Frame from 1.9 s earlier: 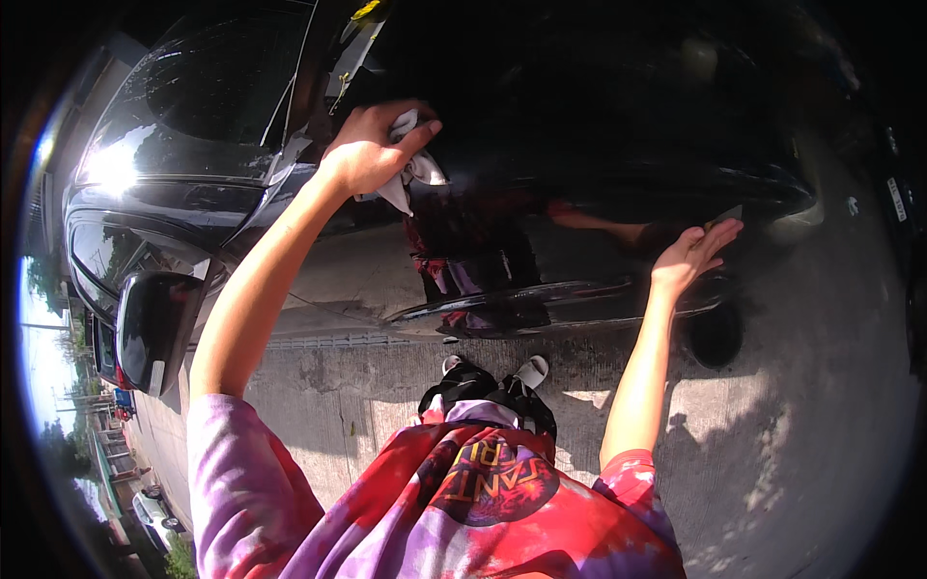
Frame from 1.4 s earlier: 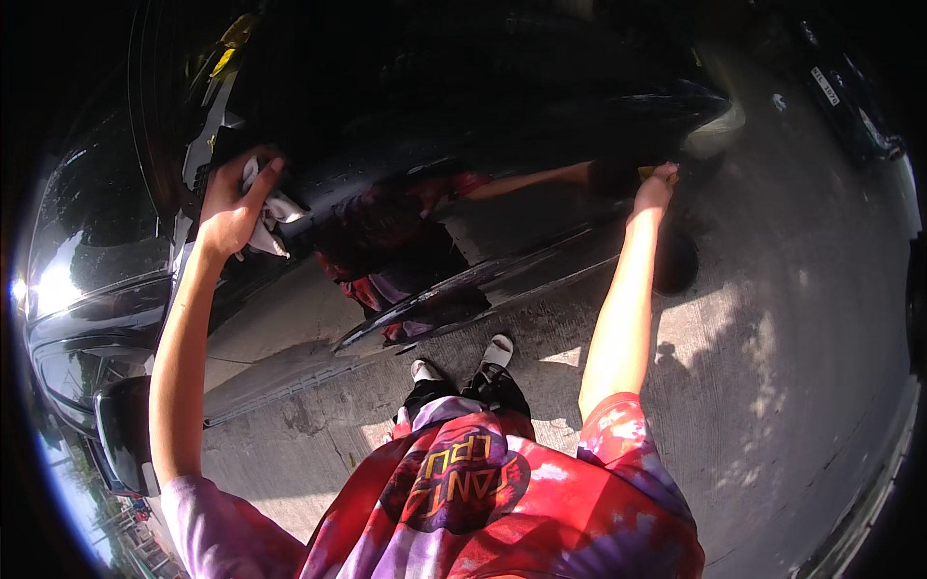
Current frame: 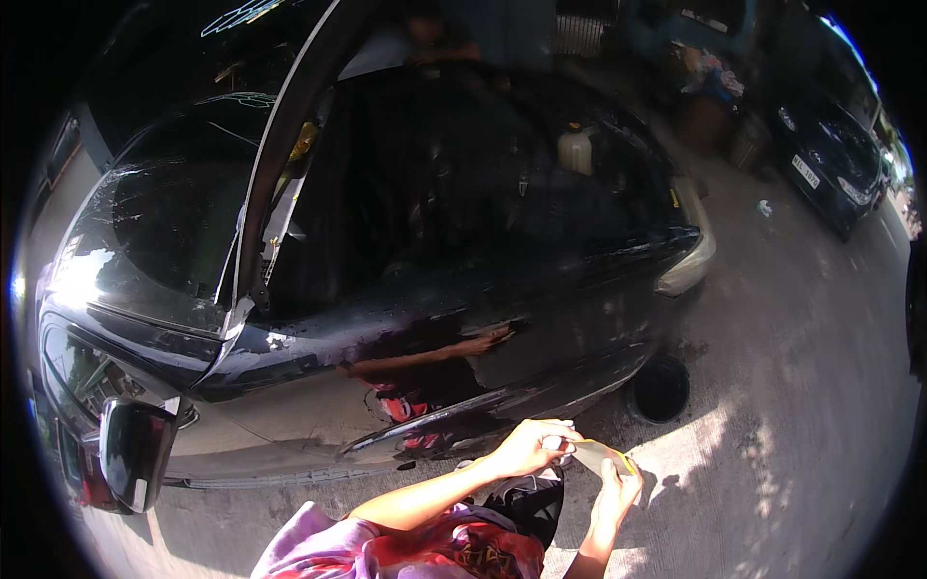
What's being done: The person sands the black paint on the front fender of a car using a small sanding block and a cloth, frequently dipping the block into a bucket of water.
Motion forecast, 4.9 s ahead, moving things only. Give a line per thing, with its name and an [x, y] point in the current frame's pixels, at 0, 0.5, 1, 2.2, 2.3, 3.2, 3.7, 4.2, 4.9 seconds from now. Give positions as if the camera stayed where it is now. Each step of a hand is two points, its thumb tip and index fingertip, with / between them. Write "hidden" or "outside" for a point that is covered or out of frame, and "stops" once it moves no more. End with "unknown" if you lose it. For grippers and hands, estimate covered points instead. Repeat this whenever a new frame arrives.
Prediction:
light gray cloth: [556, 446] [577, 267] [627, 244] [565, 256] [584, 260] [570, 256] [564, 254] [568, 253] [559, 245]
yellow sanding block with gray sandpaper: [604, 457] [683, 372] [675, 368] [586, 371] hidden hidden hidden hidden hidden
left hand: [567, 448]/[578, 435] [592, 307]/[600, 266] [682, 269]/[657, 272] [593, 250]/[591, 227] [603, 253]/[602, 230] [598, 247]/[592, 231] [595, 244]/[586, 228] [599, 244]/[589, 229] [589, 239]/[582, 223]
right hand: [607, 457]/[607, 454] [694, 378]/[690, 372] [682, 373]/[686, 368] [555, 381]/[587, 371] [615, 353]/[638, 351] [621, 338]/[636, 340] [595, 344]/[615, 346] [590, 353]/[618, 351] [524, 399]/[557, 399]

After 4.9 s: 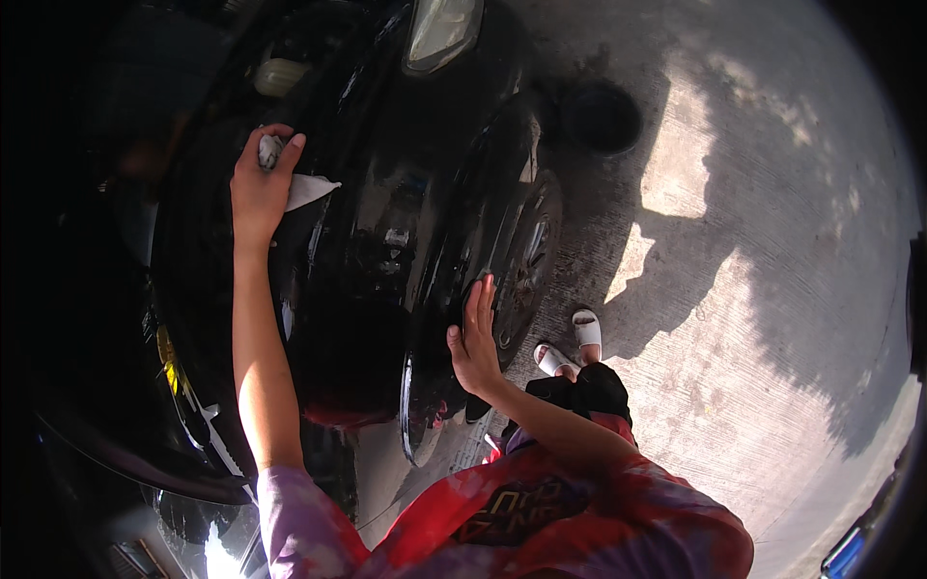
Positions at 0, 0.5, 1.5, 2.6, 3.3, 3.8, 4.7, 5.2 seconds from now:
light gray cloth: [293, 177] [294, 179] [318, 156] [320, 155] [315, 151] [335, 130] [306, 156] [313, 153]
yellow sanding block with gray sandpaper: hidden hidden hidden hidden hidden hidden [518, 220] [533, 183]
left hand: [300, 139]/[288, 134] [302, 132]/[289, 129] [316, 122]/[306, 117] [312, 118]/[298, 115] [313, 117]/[303, 109] [325, 105]/[317, 90] [310, 121]/[294, 110] [314, 119]/[297, 108]
right hand: [457, 294]/[491, 254] [450, 279]/[476, 232] [468, 176]/[483, 145] [459, 195]/[485, 155] [420, 298]/[448, 253] [467, 286]/[505, 252] [497, 226]/[522, 193] [507, 188]/[530, 158]

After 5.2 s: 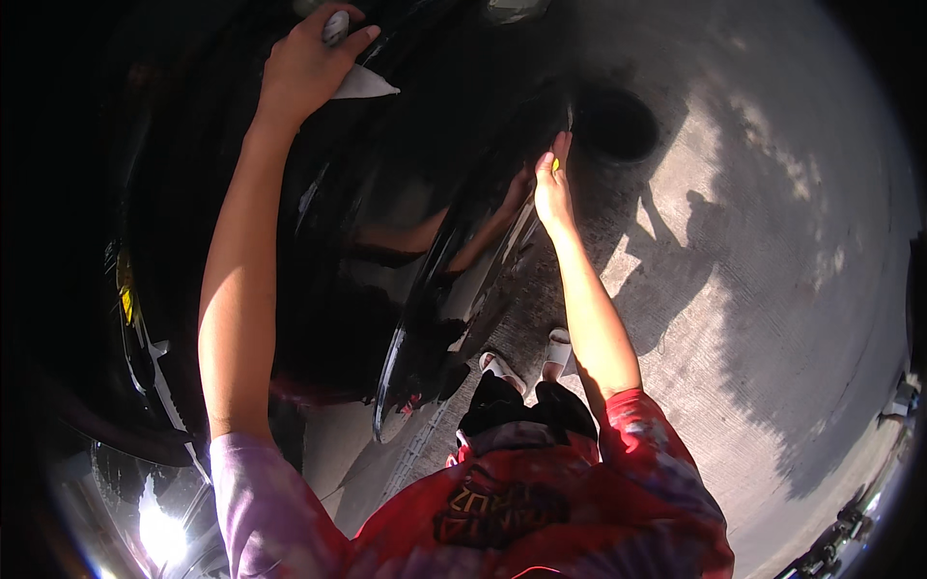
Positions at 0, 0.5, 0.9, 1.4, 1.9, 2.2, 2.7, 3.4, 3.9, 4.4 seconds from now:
light gray cloth: [353, 69] [362, 79] [376, 75] [376, 74] [372, 80] [395, 60] [445, 106] [503, 167] [524, 177] [564, 359]
yellow sanding block with gray sandpaper: [558, 162] hidden hidden hidden hidden hidden hidden [585, 246] [532, 150] hidden
left hand: [371, 32]/[351, 22] [366, 28]/[344, 15] [369, 31]/[346, 17] [369, 35]/[351, 21] [365, 38]/[345, 31] [384, 38]/[372, 24] [420, 20]/[414, 18] [518, 174]/[513, 173] [515, 165]/[506, 176] [573, 410]/[565, 416]
right hand: [535, 160]/[556, 140] [484, 167]/[514, 127] [462, 193]/[492, 151] [489, 185]/[519, 147] [484, 153]/[509, 124] [517, 109]/[532, 93] [485, 118]/[487, 107] [547, 226]/[538, 233] [537, 144]/[524, 161] [546, 382]/[554, 378]

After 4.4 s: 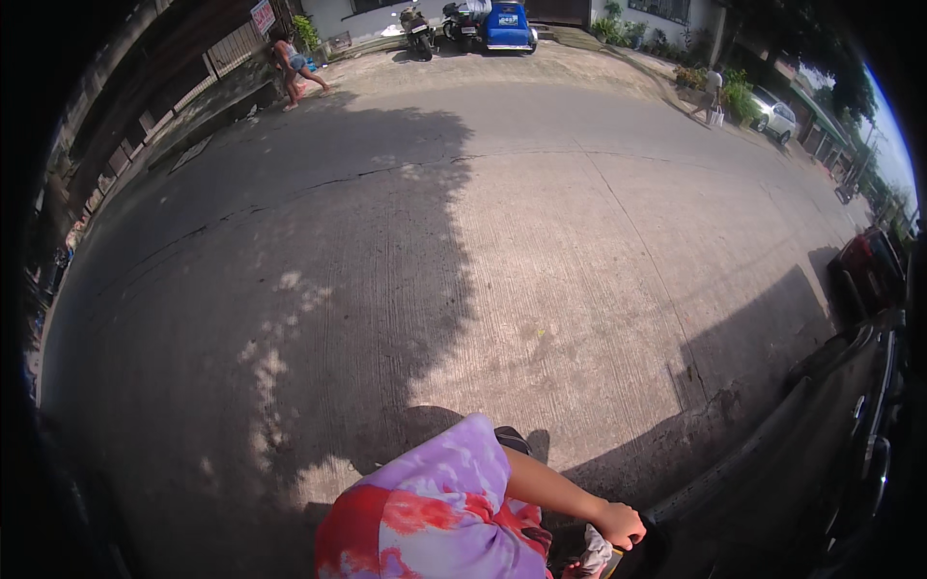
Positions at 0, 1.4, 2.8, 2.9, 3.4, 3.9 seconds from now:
light gray cloth: [594, 553] outside hidden hidden outside outside
yellow sanding block with gray sandpaper: hidden outside [415, 547] [408, 563] outside outside
left hand: [623, 551]/[628, 544] outside unknown
right hand: [616, 556]/[608, 541] outside [413, 543]/[415, 540] [406, 559]/[408, 556] outside outside

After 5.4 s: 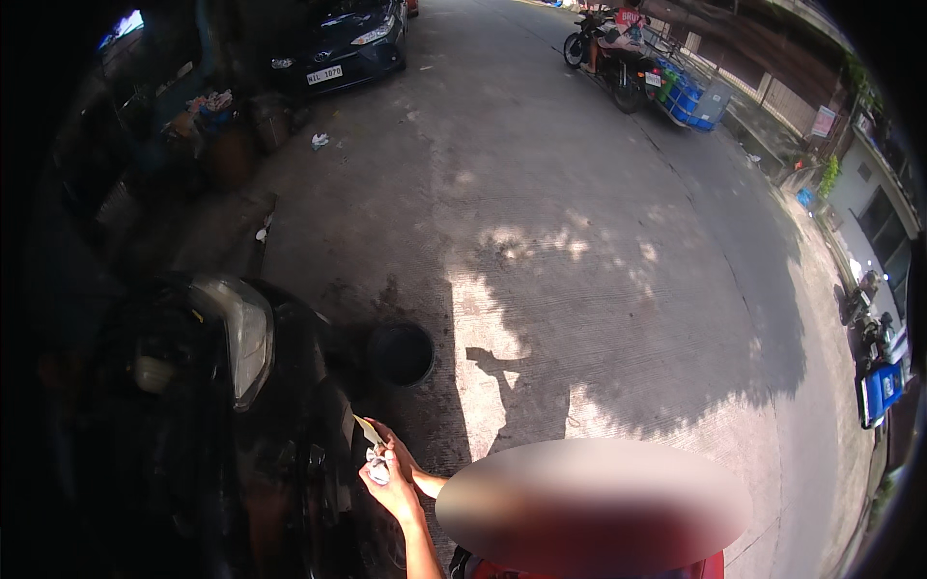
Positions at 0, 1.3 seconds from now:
light gray cloth: [380, 465] outside
yellow sanding block with gray sandpaper: [368, 430] outside
left hand: [386, 457]/[379, 460] outside/[195, 566]
right hand: [374, 445]/[366, 420] outside

